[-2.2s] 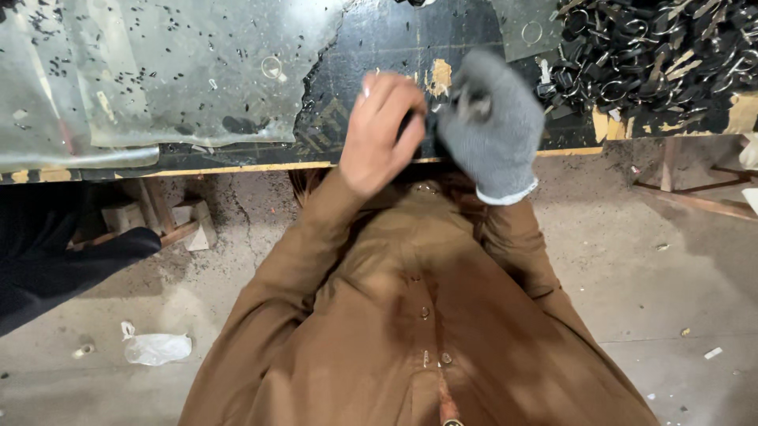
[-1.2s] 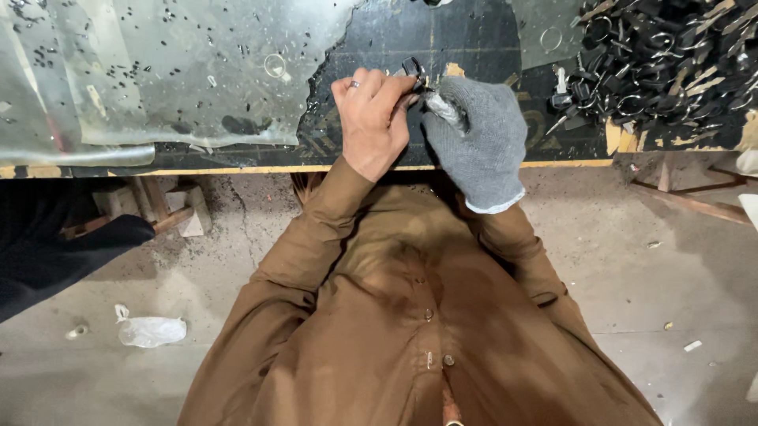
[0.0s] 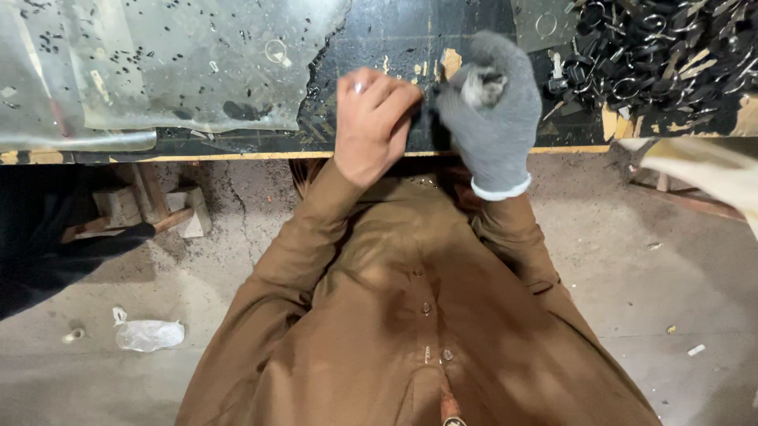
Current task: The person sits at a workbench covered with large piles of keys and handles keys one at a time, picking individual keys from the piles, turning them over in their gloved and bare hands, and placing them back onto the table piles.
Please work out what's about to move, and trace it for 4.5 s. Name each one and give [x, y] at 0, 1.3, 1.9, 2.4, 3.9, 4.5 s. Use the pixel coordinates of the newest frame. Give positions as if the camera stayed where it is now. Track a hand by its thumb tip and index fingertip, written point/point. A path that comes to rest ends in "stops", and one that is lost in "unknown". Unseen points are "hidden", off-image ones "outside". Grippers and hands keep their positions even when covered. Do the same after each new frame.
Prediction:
tape-wrapped trimming knife: [481, 86] [533, 129] [537, 139] [502, 60] [459, 76] [465, 76]
black-headed keys on a ring: [429, 99] [538, 77] [462, 90] [401, 100] stops
left hand: [411, 111]/[414, 93] [514, 77]/[584, 18] [532, 72]/[536, 52] [407, 100]/[403, 90] [387, 116]/[409, 87] [393, 112]/[410, 85]
right hand: [451, 95]/[483, 42] [505, 140]/[549, 92] [504, 140]/[550, 100] [472, 67]/[524, 7] [450, 95]/[478, 48] [458, 93]/[488, 46]

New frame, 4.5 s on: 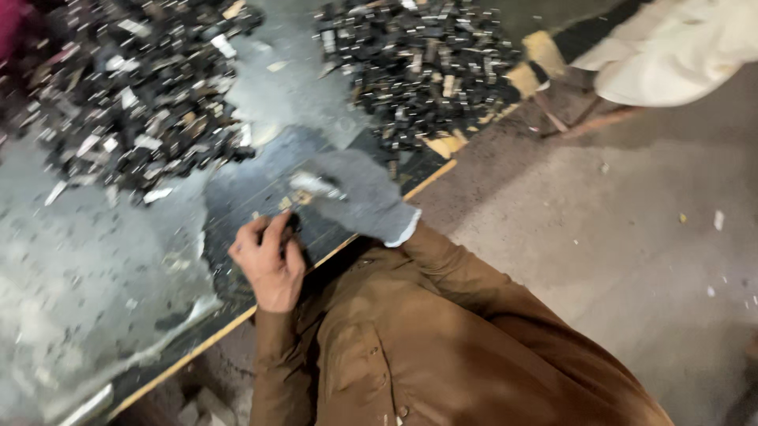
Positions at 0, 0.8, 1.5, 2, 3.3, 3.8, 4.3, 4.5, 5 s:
tape-wrapped trimming knife: [315, 186] [321, 179] [321, 179] [321, 179] [324, 219] [310, 214] [296, 209] [297, 213] [299, 222]
black-headed keys on a ring: [290, 224] [287, 210] [285, 211] [288, 215] [287, 200] [282, 214] [277, 200] [278, 204] [273, 193]
left hand: [289, 238]/[286, 214] [290, 225]/[285, 201] [291, 226]/[285, 202] [290, 228]/[285, 205] [283, 218]/[273, 207] [279, 223]/[276, 210] [275, 215]/[270, 207] [279, 219]/[275, 212] [270, 219]/[232, 200]
right hand: [315, 201]/[309, 165] [418, 180]/[431, 144] [445, 188]/[457, 160] [412, 183]/[436, 161] [319, 229]/[311, 205] [292, 217]/[281, 206] [295, 215]/[283, 196] [289, 221]/[276, 209] [299, 228]/[282, 210]

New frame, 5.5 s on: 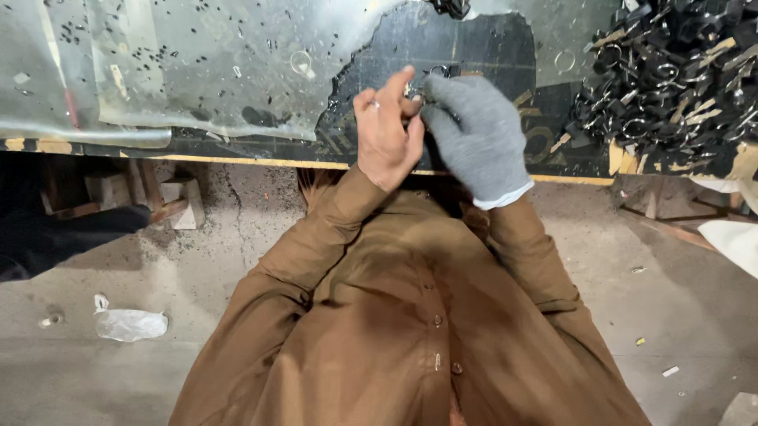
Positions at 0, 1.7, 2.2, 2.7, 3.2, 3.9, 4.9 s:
tape-wrapped trimming knife: [441, 110] [494, 145] [490, 146] [498, 151] [500, 115] hidden hidden
black-headed keys on a ring: hidden hidden hidden [521, 26] [463, 92] [443, 79] [436, 73]
right hand: [431, 114]/[431, 85] [465, 159]/[514, 112] [462, 160]/[509, 111] [463, 161]/[508, 113] [470, 115]/[496, 95] [440, 123]/[443, 102] [434, 113]/[437, 86]

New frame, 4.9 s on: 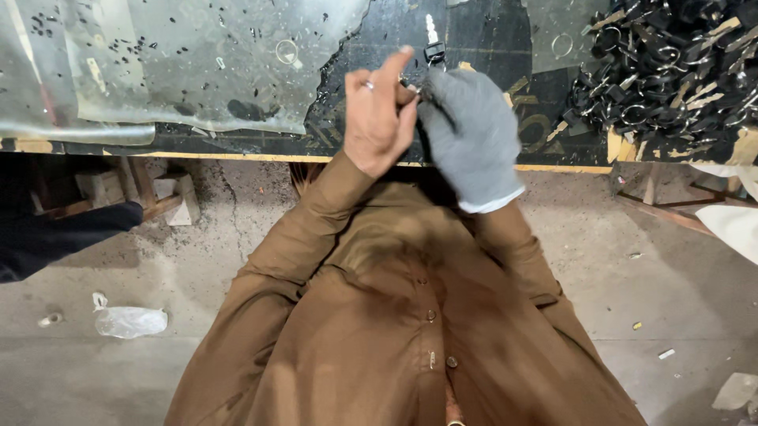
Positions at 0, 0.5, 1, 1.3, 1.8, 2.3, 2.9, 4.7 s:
tape-wrapped trimming knife: hidden hidden [466, 135] [488, 117] [449, 125] [433, 101] hidden [524, 117]
black-headed keys on a ring: [429, 59] [406, 70] [420, 154] [448, 128] [432, 72] [422, 76] [425, 64] hidden
left hand: [411, 98]/[412, 56] [395, 111]/[392, 74] [424, 169]/[415, 145] [441, 170]/[432, 142] [417, 95]/[417, 76] [407, 98]/[410, 79] [398, 99]/[418, 71] outside
right hand: [427, 102]/[429, 73] [410, 124]/[411, 93] [427, 149]/[449, 100] [449, 128]/[477, 74] [446, 128]/[459, 97] [431, 108]/[433, 77] [430, 113]/[427, 81] [485, 127]/[529, 79]

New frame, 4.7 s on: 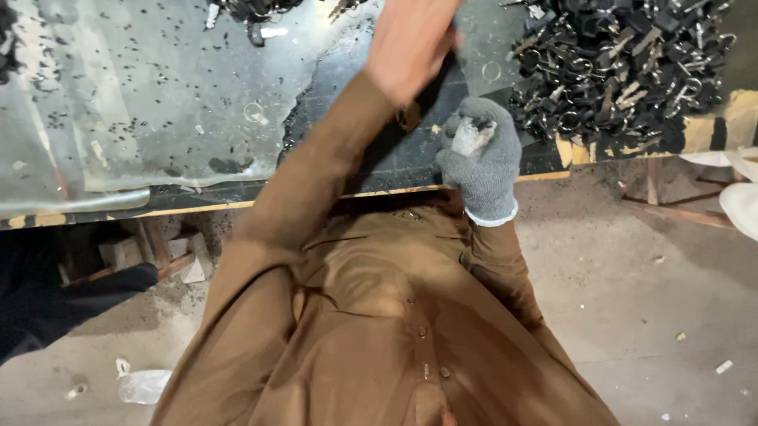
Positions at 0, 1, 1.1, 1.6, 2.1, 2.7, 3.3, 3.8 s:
tape-wrapped trimming knife: [473, 137] hidden hidden [448, 119] hidden hidden hidden [387, 160]
black-headed keys on a ring: hidden [393, 107] [391, 107] [391, 89] [374, 103] [366, 109] [367, 117] [377, 109]
left hand: [452, 34]/[454, 7] [372, 147]/[382, 135] [369, 144]/[379, 129] [389, 108]/[380, 100] [370, 136]/[374, 121] [365, 140]/[370, 126] [349, 129]/[363, 95] [362, 132]/[336, 92]
right hand: [440, 151]/[469, 105] [392, 148]/[387, 128] [390, 143]/[388, 123] [439, 127]/[444, 110] [381, 140]/[377, 128] [374, 142]/[375, 119] [381, 173]/[382, 150] [386, 164]/[383, 139]

